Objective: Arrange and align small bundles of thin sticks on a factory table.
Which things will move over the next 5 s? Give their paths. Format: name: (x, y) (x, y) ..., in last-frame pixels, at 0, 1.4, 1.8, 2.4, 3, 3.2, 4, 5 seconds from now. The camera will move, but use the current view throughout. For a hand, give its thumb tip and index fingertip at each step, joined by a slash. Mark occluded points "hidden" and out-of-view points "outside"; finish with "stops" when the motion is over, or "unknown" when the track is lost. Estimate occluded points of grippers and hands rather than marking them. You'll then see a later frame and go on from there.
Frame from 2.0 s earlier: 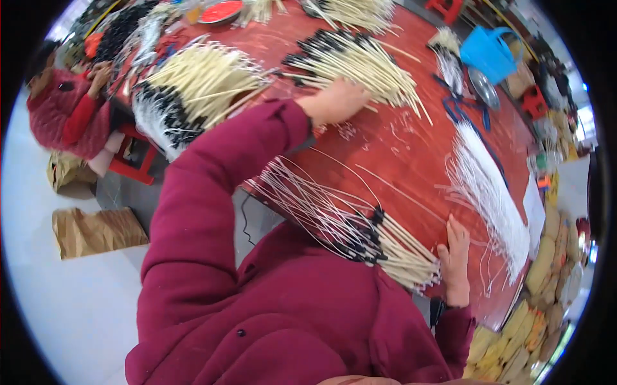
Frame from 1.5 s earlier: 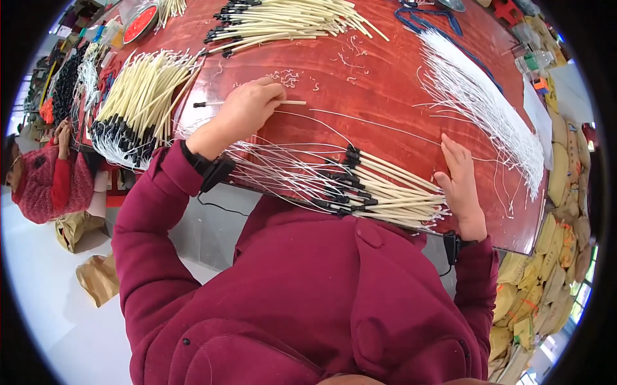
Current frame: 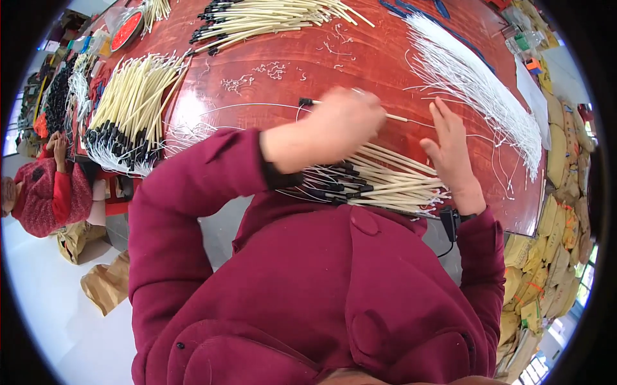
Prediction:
cream stick with black tip: (354, 108) (390, 153) stops
thin white string: (427, 125) (294, 111) hidden hidden hidden hidden hidden hidden
cream stick with black tip: hidden hidden hidden hidden hidden hidden (277, 27) (247, 103)
thin white string: hidden hidden (458, 100) (406, 109) (392, 113) (387, 113) (394, 113) (385, 111)
left hand: (367, 128)/(368, 119) (254, 105)/(252, 90) (423, 101)/(423, 93) (310, 114)/(316, 109) (309, 72)/(305, 67) (293, 31)/(290, 29) (309, 23)/(315, 15) (279, 100)/(282, 94)
right hand: (415, 143)/(428, 106) (436, 166)/(437, 144) (450, 151)/(455, 128) (428, 135)/(437, 106) (423, 154)/(434, 118) (420, 154)/(431, 119) (425, 144)/(431, 117) (423, 146)/(431, 117)

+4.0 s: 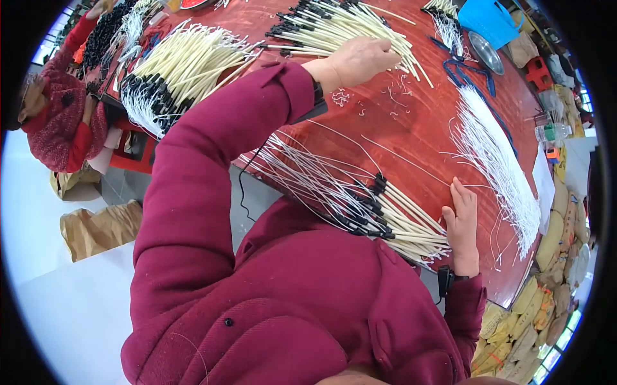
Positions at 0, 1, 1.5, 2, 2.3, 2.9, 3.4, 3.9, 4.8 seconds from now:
cream stick with black tip: (357, 58) (301, 114) (308, 113) (379, 146) (373, 142) (388, 142) (373, 137) (375, 140) (382, 144)
thin white string: (424, 170) (414, 165) (415, 164) (438, 173) (424, 176) (439, 176) (426, 172) (440, 169) (449, 157)
left hand: (385, 66)/(393, 61) (336, 125)/(340, 120) (344, 126)/(347, 122) (411, 182)/(414, 177) (343, 117)/(343, 106) (402, 159)/(404, 154) (393, 150)/(393, 146) (399, 154)/(400, 152) (336, 118)/(340, 111)
right hand: (442, 205)/(453, 183) (439, 206)/(453, 184) (438, 206)/(454, 183) (427, 200)/(449, 171) (423, 190)/(434, 159) (443, 192)/(447, 163) (425, 208)/(436, 177) (406, 205)/(418, 171) (414, 174)/(420, 148)

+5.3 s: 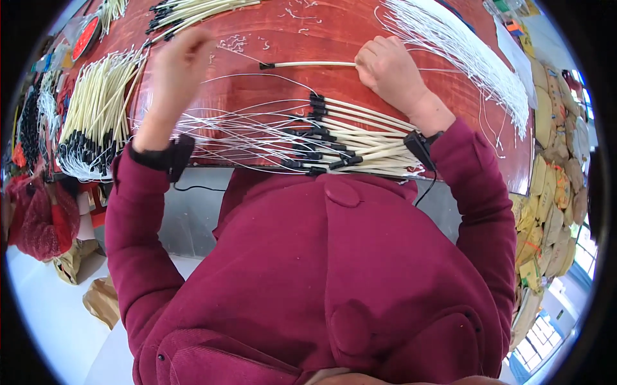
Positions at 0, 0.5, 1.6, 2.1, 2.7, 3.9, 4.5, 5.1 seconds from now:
cream stick with black tip: (318, 64) (366, 110) (373, 113) (373, 113) hidden hidden hidden hidden
thin white string: (241, 55) (244, 76) hidden hidden hidden hidden hidden hidden
thin white string: hidden hidden (392, 63) (364, 66) (360, 68) (372, 68) (367, 69) (357, 66)
left hand: (207, 46)/(206, 40) (126, 96)/(119, 91) (291, 74)/(294, 69) (275, 70)/(274, 66) (271, 69)/(273, 65) (286, 64)/(287, 56) (279, 67)/(277, 62) outside
right hand: (363, 65)/(365, 63) (418, 139)/(420, 126) (423, 99)/(430, 69) (403, 101)/(405, 65) (401, 108)/(404, 73) (403, 102)/(407, 71) (403, 111)/(408, 71) (395, 111)/(406, 73)

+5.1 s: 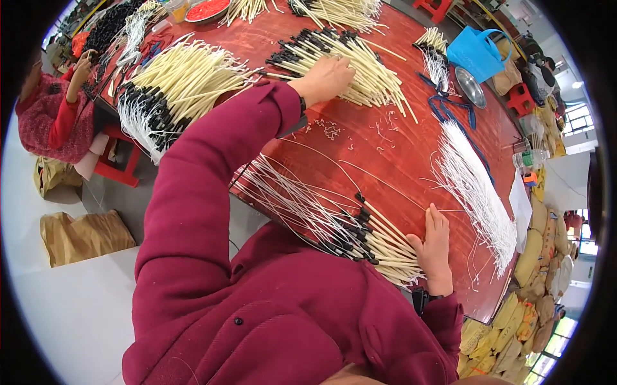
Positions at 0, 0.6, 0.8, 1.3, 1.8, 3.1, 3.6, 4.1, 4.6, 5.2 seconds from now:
cream stick with black tip: (316, 84) (327, 107) (293, 138) (281, 145) (287, 145) (339, 145) (320, 132) (277, 135) stops
thin white string: (397, 190) (398, 190) (398, 188) (397, 188) (399, 187) (410, 196) (396, 196) (394, 195) stops
left hand: (342, 80)/(344, 75) (346, 120)/(347, 115) (319, 145)/(319, 140) (306, 153)/(305, 150) (315, 153)/(314, 150) (357, 150)/(352, 144) (340, 146)/(331, 137) (311, 144)/(309, 140) stops

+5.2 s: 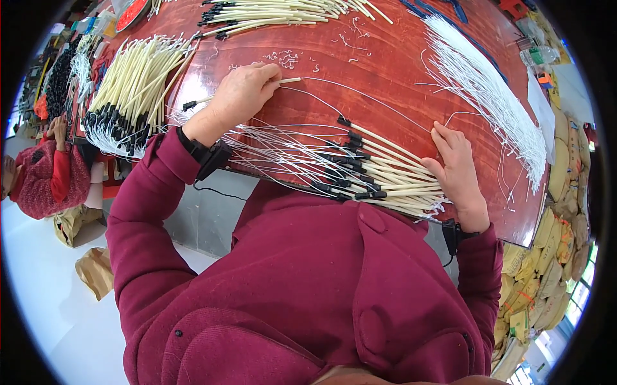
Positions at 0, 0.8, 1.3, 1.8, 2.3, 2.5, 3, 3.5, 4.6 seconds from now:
cream stick with black tip: (242, 89) (244, 86) (260, 78) (372, 96) (375, 97) (386, 103) (389, 144) (395, 146) (395, 146)
thin white string: (390, 107) (391, 105) (394, 106) (430, 124) (455, 106) (396, 91) (262, 84) hidden hidden
thin white string: hidden hidden hidden hidden hidden hidden (495, 154) (471, 120) (409, 114)
left hand: (276, 82)/(275, 79) (277, 78)/(277, 72) (296, 78)/(295, 74) (399, 131)/(402, 125) (332, 81)/(334, 69) (354, 91)/(355, 78) (170, 122)/(167, 118) (371, 98)/(371, 80) (305, 95)/(298, 93)
right hand: (423, 160)/(436, 130) (422, 161)/(435, 130) (424, 161)/(435, 129) (424, 150)/(436, 112) (407, 119)/(407, 101) (415, 123)/(416, 116) (440, 198)/(442, 183) (455, 140)/(471, 121) (442, 158)/(455, 124)

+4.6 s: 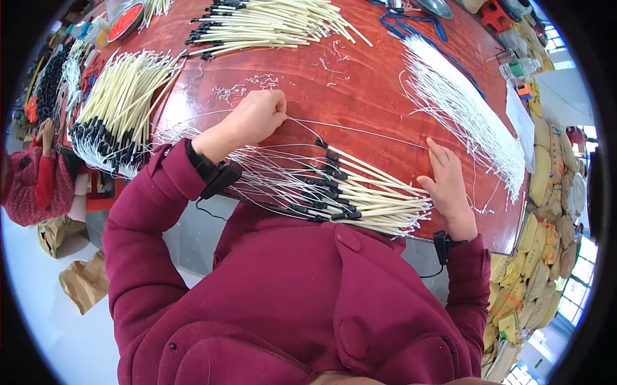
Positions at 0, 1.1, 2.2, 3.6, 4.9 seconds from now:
cream stick with black tip: hidden (241, 62) (221, 128) (270, 117) (274, 112)
thin white string: (386, 137) (372, 133) (375, 131) (385, 116) (390, 124)
left hand: (286, 119)/(279, 117) (284, 69)/(292, 62) (259, 122)/(260, 117) (300, 100)/(297, 93) (307, 99)/(327, 82)

